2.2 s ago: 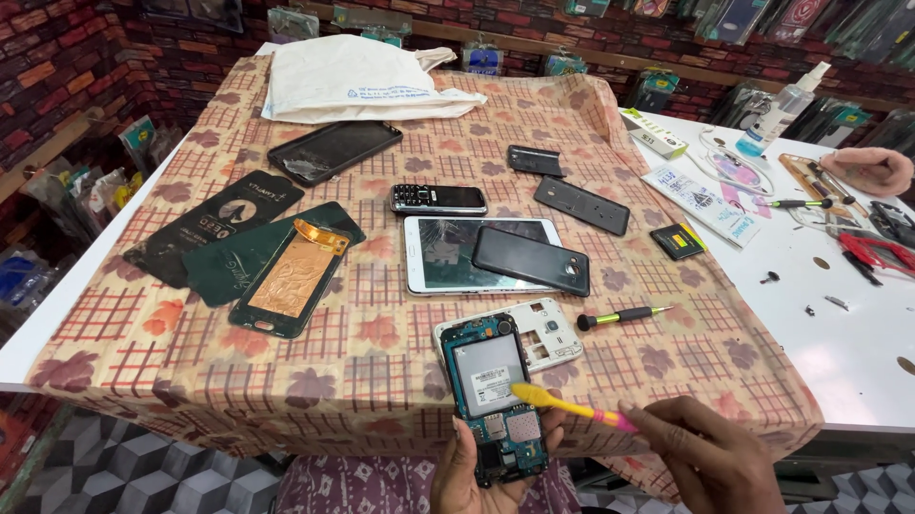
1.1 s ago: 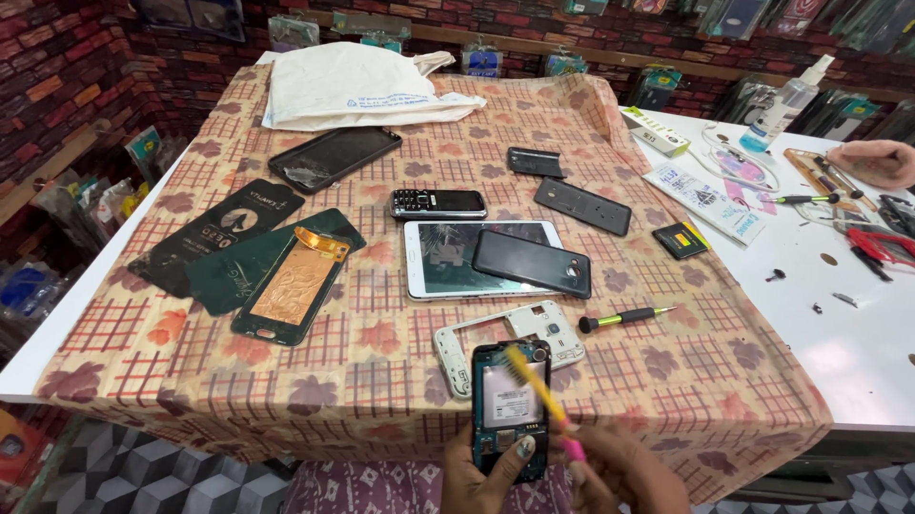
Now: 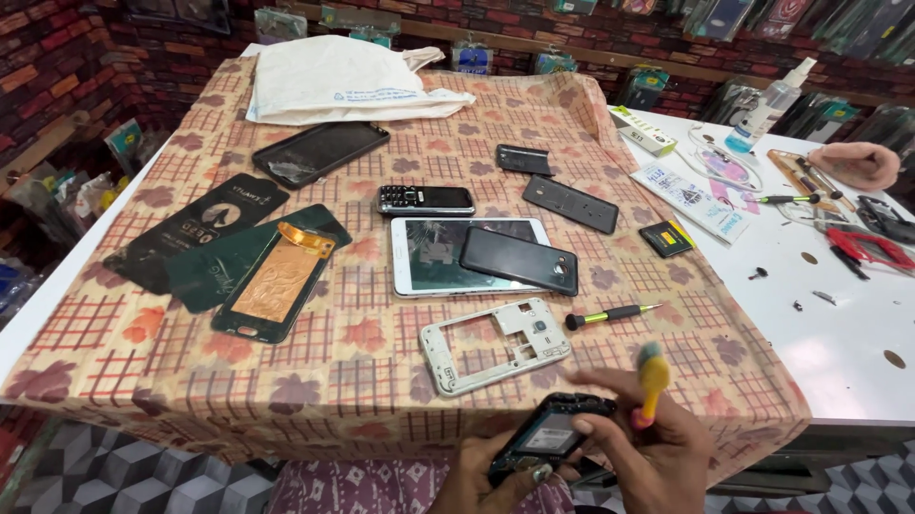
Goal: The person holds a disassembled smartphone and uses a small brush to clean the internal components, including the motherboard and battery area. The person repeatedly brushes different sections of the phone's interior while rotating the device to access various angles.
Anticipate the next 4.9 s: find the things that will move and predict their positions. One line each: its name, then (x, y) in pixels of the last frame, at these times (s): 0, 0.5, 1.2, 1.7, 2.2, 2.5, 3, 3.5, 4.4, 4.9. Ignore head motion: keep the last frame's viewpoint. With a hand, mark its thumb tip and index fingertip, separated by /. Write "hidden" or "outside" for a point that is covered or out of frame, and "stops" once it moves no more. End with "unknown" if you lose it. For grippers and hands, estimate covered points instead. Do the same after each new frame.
disassembled smartphone with exposed circuit board: (549, 438) (546, 436) (552, 440) (579, 456) (558, 441) (533, 428) (520, 418) (523, 439) (503, 439) (499, 433)
yellow and pink toothbrush: (645, 410) (641, 407) (655, 412) (694, 420) (776, 373) (635, 330) (584, 348) (585, 357) (607, 420) (602, 434)
left hand: (548, 460)/(564, 435) (539, 465)/(547, 439) (546, 472)/(552, 437) (574, 497)/(572, 433) (547, 471)/(535, 415) (530, 461)/(513, 403) (523, 445)/(483, 375) (530, 480)/(543, 445) (518, 467)/(535, 416) (515, 462)/(520, 406)
right hand: (586, 414)/(591, 384) (571, 405)/(574, 399) (580, 397)/(584, 392) (609, 412)/(614, 408) (755, 358)/(728, 339) (619, 332)/(621, 323) (544, 359)/(542, 352) (538, 371)/(536, 364) (619, 423)/(616, 407) (631, 455)/(600, 434)

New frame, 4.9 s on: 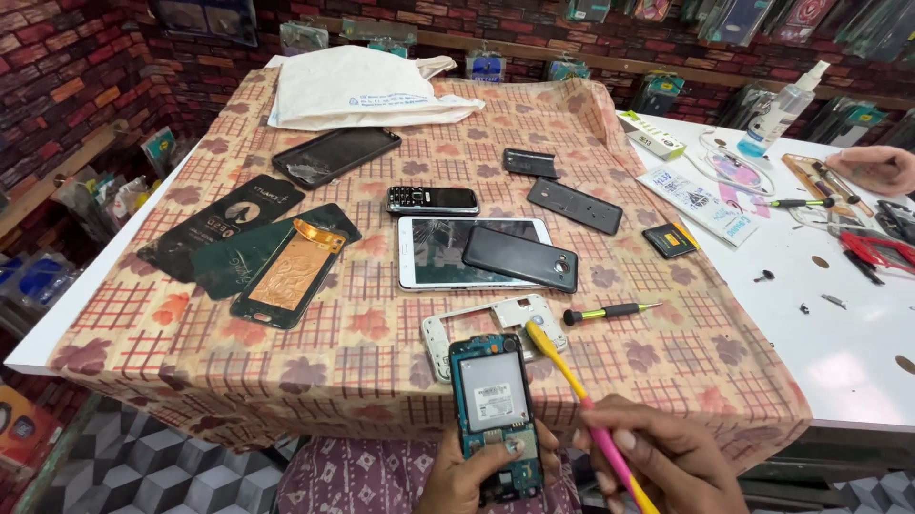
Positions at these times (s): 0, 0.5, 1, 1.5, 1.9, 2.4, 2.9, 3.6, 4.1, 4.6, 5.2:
disassembled smartphone with exposed circuit board: (495, 417) (515, 294) (508, 293) (491, 293) (487, 291) (489, 294) (490, 296) (496, 298) (499, 301) (498, 301) (489, 298)
yellow and pink toothbrush: (595, 421) (627, 423) (603, 401) (568, 398) (568, 413) (585, 397) (583, 404) (625, 391) (602, 385) (591, 390) (578, 410)
left hand: (509, 443)/(516, 392) (532, 317)/(553, 280) (525, 314)/(538, 278) (513, 308)/(522, 268) (507, 302)/(515, 266) (507, 302)/(519, 271) (510, 305)/(523, 269) (508, 308)/(527, 275) (512, 315)/(535, 280) (509, 314)/(530, 281) (504, 313)/(519, 272)
right hand: (622, 441)/(593, 420) (618, 446)/(619, 415) (622, 415)/(603, 382) (559, 409)/(560, 392) (568, 414)/(568, 398) (590, 410)/(583, 387) (585, 415)/(582, 393) (626, 402)/(630, 372) (611, 401)/(603, 373) (600, 408)/(592, 379) (580, 425)/(569, 396)

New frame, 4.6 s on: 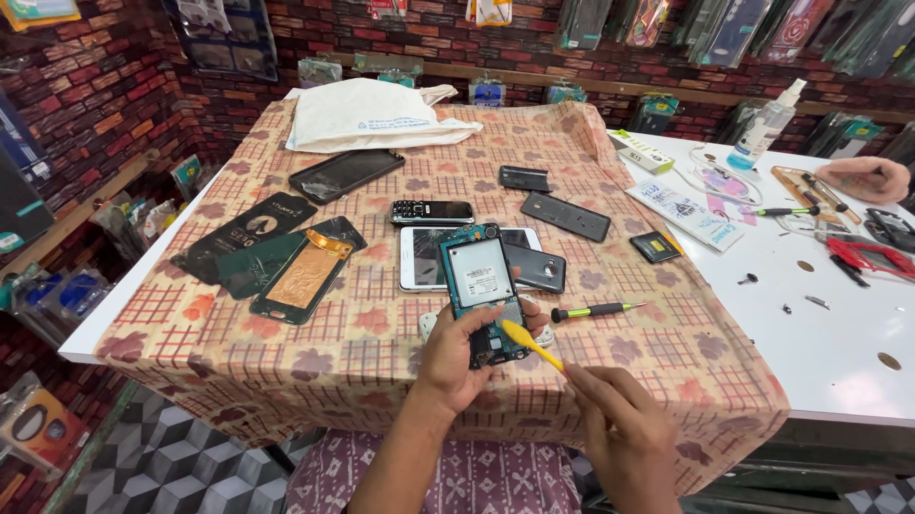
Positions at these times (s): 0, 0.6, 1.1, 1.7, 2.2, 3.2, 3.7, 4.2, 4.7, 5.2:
yellow and pink toothbrush: (570, 374) (558, 392) (590, 377) (575, 381) (552, 395) (569, 380) (588, 374) (566, 369) (565, 371) (556, 389)
left hand: (495, 306)/(514, 277) (490, 305)/(504, 270) (488, 305)/(505, 271) (488, 303)/(502, 272) (488, 303)/(500, 272) (461, 282)/(499, 271) (481, 293)/(507, 271) (490, 297)/(510, 272) stops
right hand: (579, 391)/(570, 364) (561, 407)/(549, 379) (589, 392)/(582, 372) (586, 394)/(566, 370) (569, 404)/(550, 384) (573, 392)/(571, 363) (587, 385)/(591, 361) (566, 382)/(565, 354) (565, 387)/(565, 361) (565, 397)/(556, 369)

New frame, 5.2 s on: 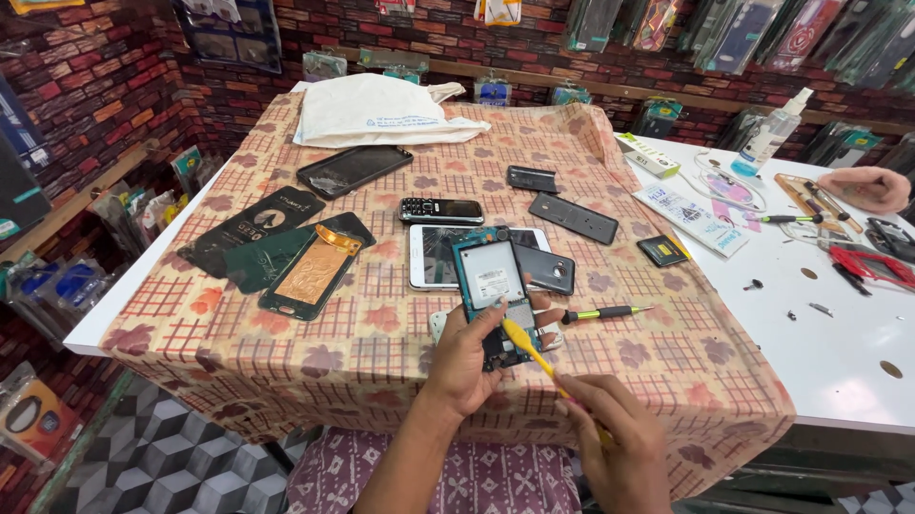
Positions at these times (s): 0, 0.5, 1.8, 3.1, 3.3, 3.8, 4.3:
disassembled smartphone with exposed circuit board: (496, 298) (503, 304) (560, 315) (557, 316) (555, 316) (558, 318) (568, 326)
yellow and pink toothbrush: (563, 391) (619, 376) (623, 364) (618, 370) (645, 363) (632, 357) (633, 363)
left hand: (500, 299)/(527, 281) (506, 301)/(535, 291) (549, 353)/(559, 327) (547, 344)/(554, 326) (545, 342)/(555, 325) (547, 344)/(555, 329) (552, 356)/(556, 318)
right hand: (573, 399)/(564, 372) (600, 384)/(601, 358) (584, 353)/(581, 351) (585, 353)/(575, 347) (635, 359)/(620, 335) (632, 369)/(630, 353) (596, 359)/(606, 330)

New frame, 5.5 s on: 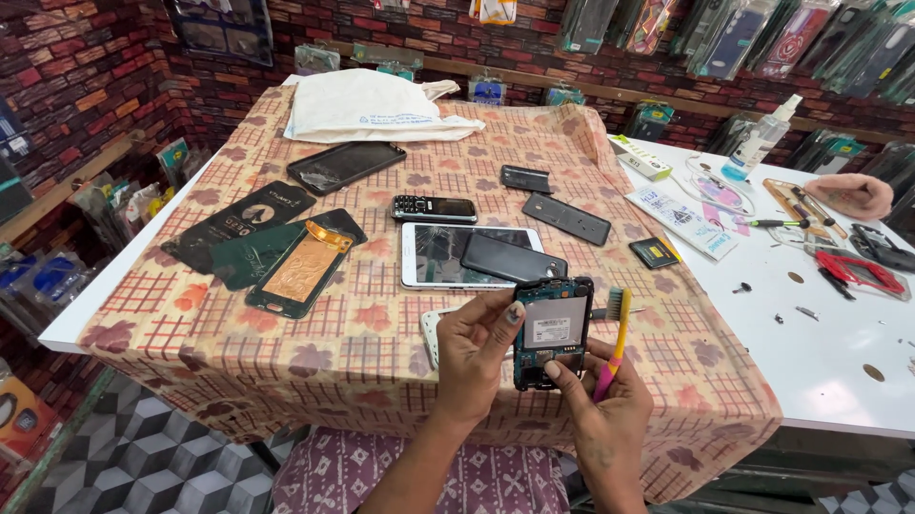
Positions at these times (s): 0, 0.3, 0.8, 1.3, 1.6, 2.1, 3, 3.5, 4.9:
left hand: (517, 312)/(527, 298) (523, 312)/(527, 308) (535, 312)/(538, 296) (535, 308)/(534, 309) (534, 300)/(527, 307) (525, 300)/(501, 291) (546, 343)/(534, 283) (554, 375)/(535, 271) (531, 363)/(507, 265)
right hand: (554, 365)/(576, 341) (554, 366)/(577, 342) (552, 368)/(572, 344) (552, 369)/(572, 345) (548, 370)/(570, 344) (551, 371)/(573, 345) (551, 367)/(570, 342) (554, 367)/(575, 340) (614, 375)/(613, 358)

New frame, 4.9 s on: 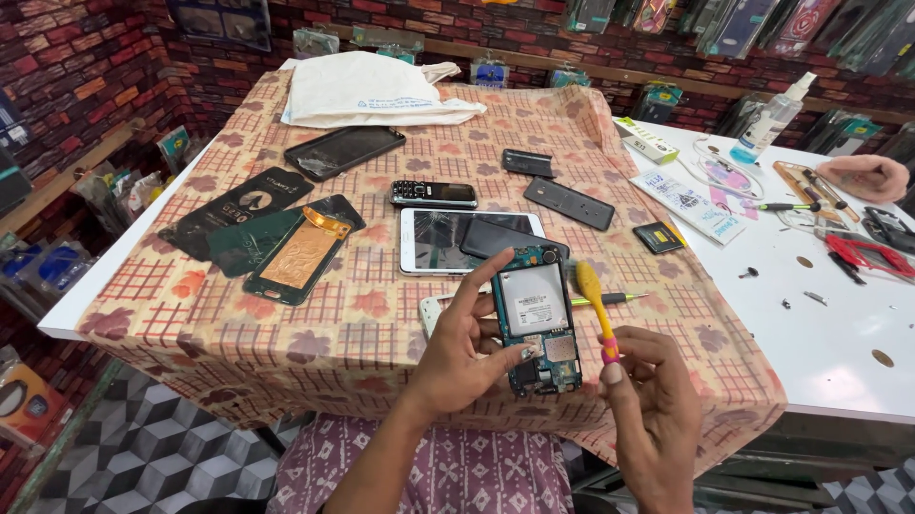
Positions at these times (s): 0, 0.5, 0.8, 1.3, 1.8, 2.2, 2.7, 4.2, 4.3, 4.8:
disassembled smartphone with exposed circuit board: (538, 321) (538, 322) (536, 322) (534, 322) (535, 319) (521, 304) (525, 304) (491, 256) stops
yellow and pink toothbrush: (610, 351) (598, 349) (579, 345) (587, 346) (607, 350) (619, 368) (629, 369) (566, 375) (572, 368) (586, 352)
left hand: (531, 352)/(507, 252) (536, 355)/(513, 261) (532, 358)/(511, 261) (532, 355)/(511, 258) (529, 352)/(506, 255) (523, 330)/(477, 242) (522, 331)/(477, 245) (488, 268)/(444, 215) stops
right hand: (616, 364)/(615, 348) (600, 357)/(606, 330) (594, 361)/(596, 338) (593, 360)/(594, 339) (608, 365)/(618, 344) (570, 358)/(590, 334) (565, 359)/(575, 335) (576, 392)/(571, 350) (576, 388)/(571, 346) (597, 377)/(592, 333)

